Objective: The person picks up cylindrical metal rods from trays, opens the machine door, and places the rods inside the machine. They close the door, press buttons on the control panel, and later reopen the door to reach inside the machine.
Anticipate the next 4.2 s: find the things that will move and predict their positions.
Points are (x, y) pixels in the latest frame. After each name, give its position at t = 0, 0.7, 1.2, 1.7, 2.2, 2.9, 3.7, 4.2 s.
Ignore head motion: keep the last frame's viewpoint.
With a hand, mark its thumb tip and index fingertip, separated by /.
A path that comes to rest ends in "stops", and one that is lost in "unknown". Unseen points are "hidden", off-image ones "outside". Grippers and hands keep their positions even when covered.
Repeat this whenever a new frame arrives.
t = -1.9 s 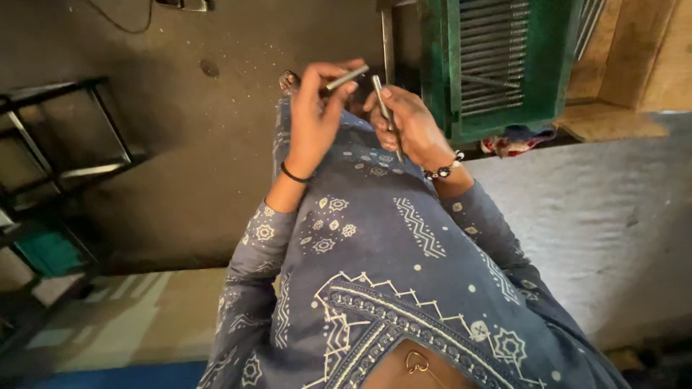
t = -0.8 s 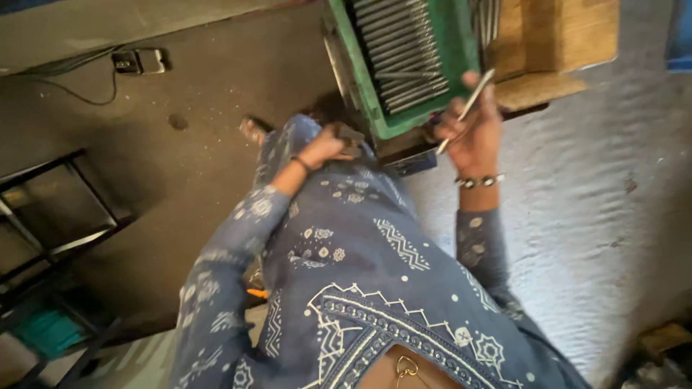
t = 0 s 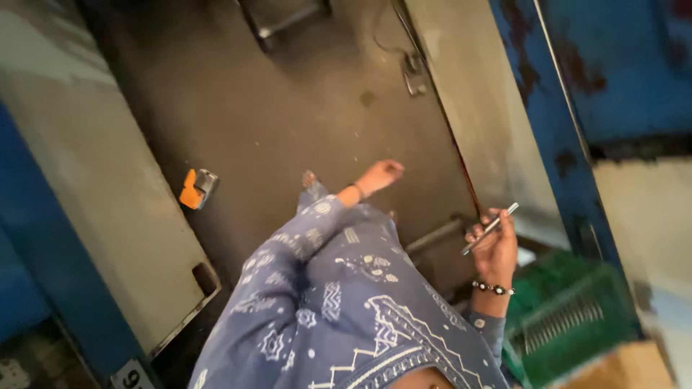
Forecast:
long steel rod: (490, 228) (315, 48) outside outside outside outside outside outside
blue sliding machine door with steel handle: (22, 259) (22, 259) (22, 259) (22, 259) (22, 259) (22, 259) outside outside
left hand: (412, 167)/(415, 163) (232, 121)/(239, 117) outside outside outside outside outside outside
right hand: (506, 210)/(494, 211) (310, 3)/(296, 17) outside outside outside outside outside outside

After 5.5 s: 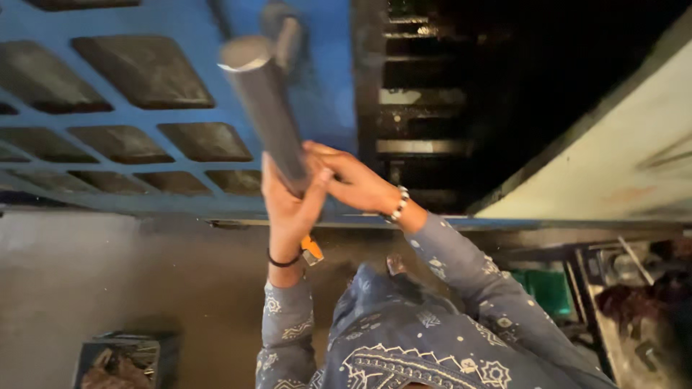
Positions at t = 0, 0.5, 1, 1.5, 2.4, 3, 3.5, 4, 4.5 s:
blue sliding machine door with steel handle: (162, 113) (210, 152) (273, 166) (484, 139) (447, 149) (419, 143) stops
left hand: (326, 170)/(300, 149) (341, 169)/(321, 151) (417, 184)/(390, 170) (624, 182)/(599, 165) (596, 184)/(561, 153) (616, 201)/(586, 172) (612, 203)/(590, 176) (611, 201)/(588, 173) (612, 203)/(595, 176)
right hand: (321, 180)/(310, 165) (329, 176)/(309, 145) (392, 194)/(376, 183) (554, 186)/(536, 164) (540, 172)/(521, 157) stops

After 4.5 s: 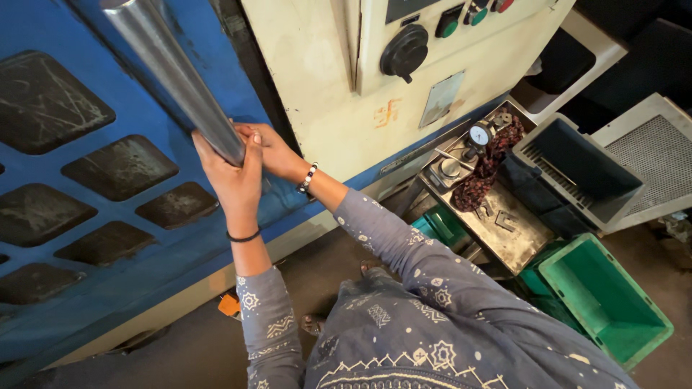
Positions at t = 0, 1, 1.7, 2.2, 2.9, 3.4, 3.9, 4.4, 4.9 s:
blue sliding machine door with steel handle: (108, 168) (121, 166) (118, 166) (117, 167) (119, 166) (117, 166) (124, 166) stops
left hand: (256, 136)/(226, 123) (256, 136)/(222, 123) (256, 135)/(222, 122) (254, 137)/(220, 123) (254, 135)/(217, 121) (254, 135)/(218, 121) (257, 136)/(224, 124) (252, 136)/(209, 119) (250, 136)/(208, 121)

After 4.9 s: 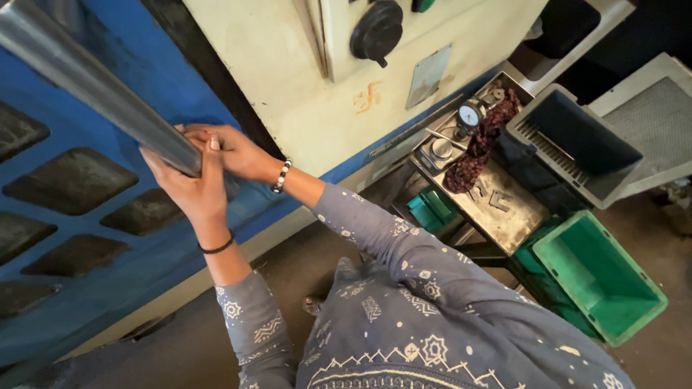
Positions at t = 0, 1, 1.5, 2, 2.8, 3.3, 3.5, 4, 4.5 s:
long steel rod: hidden hidden (206, 143) hidden hidden outside outside (120, 210) (155, 193)
blue sliding machine door with steel handle: (76, 182) (98, 172) (74, 155) (20, 198) outside outside outside outside outside
left hand: (213, 139)/(163, 126) (208, 138)/(160, 134) (194, 128)/(166, 137) (178, 136)/(121, 157) (3, 237)/outside outside outside outside outside
right hand: (196, 152)/(175, 141) (193, 155)/(170, 144) (188, 142)/(176, 145) (163, 151)/(157, 154) (4, 239)/outside outside outside (86, 210)/(86, 205) (151, 142)/(131, 157)

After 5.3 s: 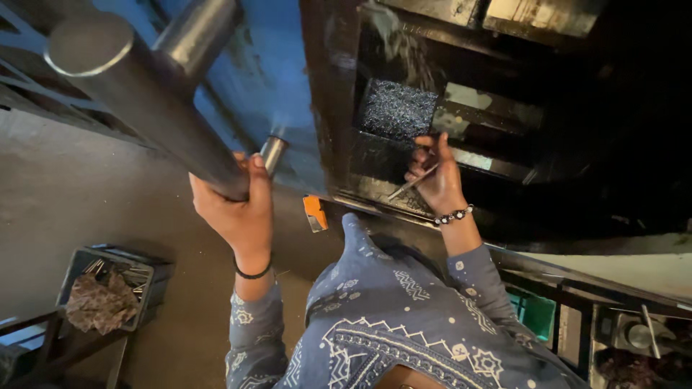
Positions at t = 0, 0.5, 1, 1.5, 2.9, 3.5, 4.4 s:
long steel rod: (414, 182) (389, 75) (393, 53) (397, 33) (386, 24) (399, 43) (401, 46)
blue sliding machine door with steel handle: (162, 81) (159, 10) outside (183, 11) (193, 103) (160, 156) (192, 44)
left hand: (255, 158)/(237, 161) (267, 130)/(247, 130) (269, 118)/(270, 123) (269, 132)/(255, 128) (261, 151)/(230, 155) (258, 197)/(236, 195) (274, 152)/(244, 144)
right hand: (447, 135)/(421, 143) (398, 6)/(385, 27) outside outside (369, 19)/outside (370, 39)/outside (373, 36)/outside

